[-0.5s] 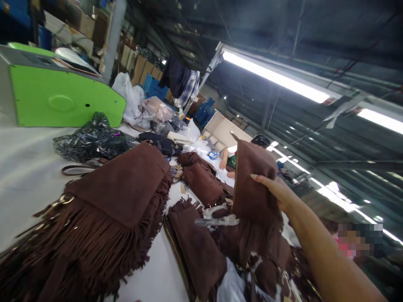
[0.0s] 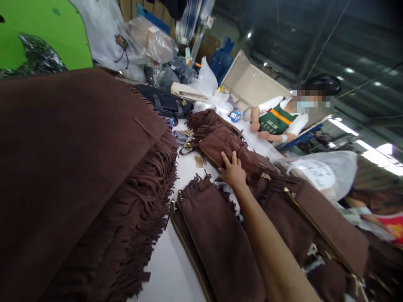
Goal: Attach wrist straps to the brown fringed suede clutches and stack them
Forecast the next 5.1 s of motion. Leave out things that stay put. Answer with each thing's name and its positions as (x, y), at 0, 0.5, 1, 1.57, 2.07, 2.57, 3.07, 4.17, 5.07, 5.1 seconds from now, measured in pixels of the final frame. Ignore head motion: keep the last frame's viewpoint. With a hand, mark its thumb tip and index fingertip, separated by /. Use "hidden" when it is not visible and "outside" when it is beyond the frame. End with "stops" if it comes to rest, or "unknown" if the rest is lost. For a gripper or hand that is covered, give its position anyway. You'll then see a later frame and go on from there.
brown fringed suede clutch: (225, 149) (223, 157) stops
brown fringed suede clutch: (217, 241) (209, 256) hidden hidden outside hidden outside stops
right hand: (218, 170)/(220, 155) (227, 241)/(232, 234) unknown

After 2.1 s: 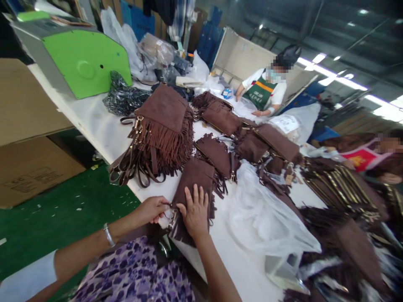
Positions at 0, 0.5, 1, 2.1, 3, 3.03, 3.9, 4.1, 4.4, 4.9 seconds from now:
small clear plastic sleeve: hidden hidden hidden (274, 243) hidden hidden (130, 217) (132, 216) stops
left hand: (171, 208)/(171, 208) (156, 202)/(161, 200) (241, 234)/(253, 232) (268, 247)/(265, 243) (136, 245)/(140, 238) (136, 241)/(138, 238) (138, 207)/(139, 214) stops
right hand: (180, 207)/(187, 191) (220, 211)/(219, 204) (275, 236)/(274, 224) (288, 252)/(283, 244) (143, 235)/(148, 248) (143, 232)/(147, 244) (164, 197)/(155, 193) (161, 197)/(156, 193) (162, 197)/(156, 194) (160, 201)/(153, 195)

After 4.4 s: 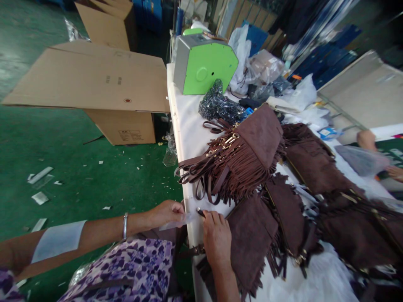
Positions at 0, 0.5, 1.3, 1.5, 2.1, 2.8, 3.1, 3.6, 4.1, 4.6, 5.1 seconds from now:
small clear plastic sleeve: (177, 222) (177, 220) (182, 224) (182, 225) (184, 223) (187, 224) (187, 222) (189, 222) (194, 220) (197, 221) (189, 244)
left hand: (188, 219)/(184, 222) (186, 216)/(183, 220) (195, 222)/(190, 227) (195, 221)/(190, 227) (194, 219)/(191, 225) (194, 219)/(191, 224) (194, 219)/(193, 222) (196, 219)/(195, 221) (194, 220)/(198, 221) (199, 221)/(200, 222) (198, 241)/(200, 241)
right hand: (207, 221)/(203, 213) (204, 224)/(201, 212) (209, 228)/(204, 223) (208, 227)/(203, 218) (209, 229)/(201, 222) (209, 230)/(201, 222) (210, 230)/(202, 223) (208, 229)/(201, 222) (208, 226)/(201, 224) (208, 229)/(200, 224) (221, 243)/(213, 228)

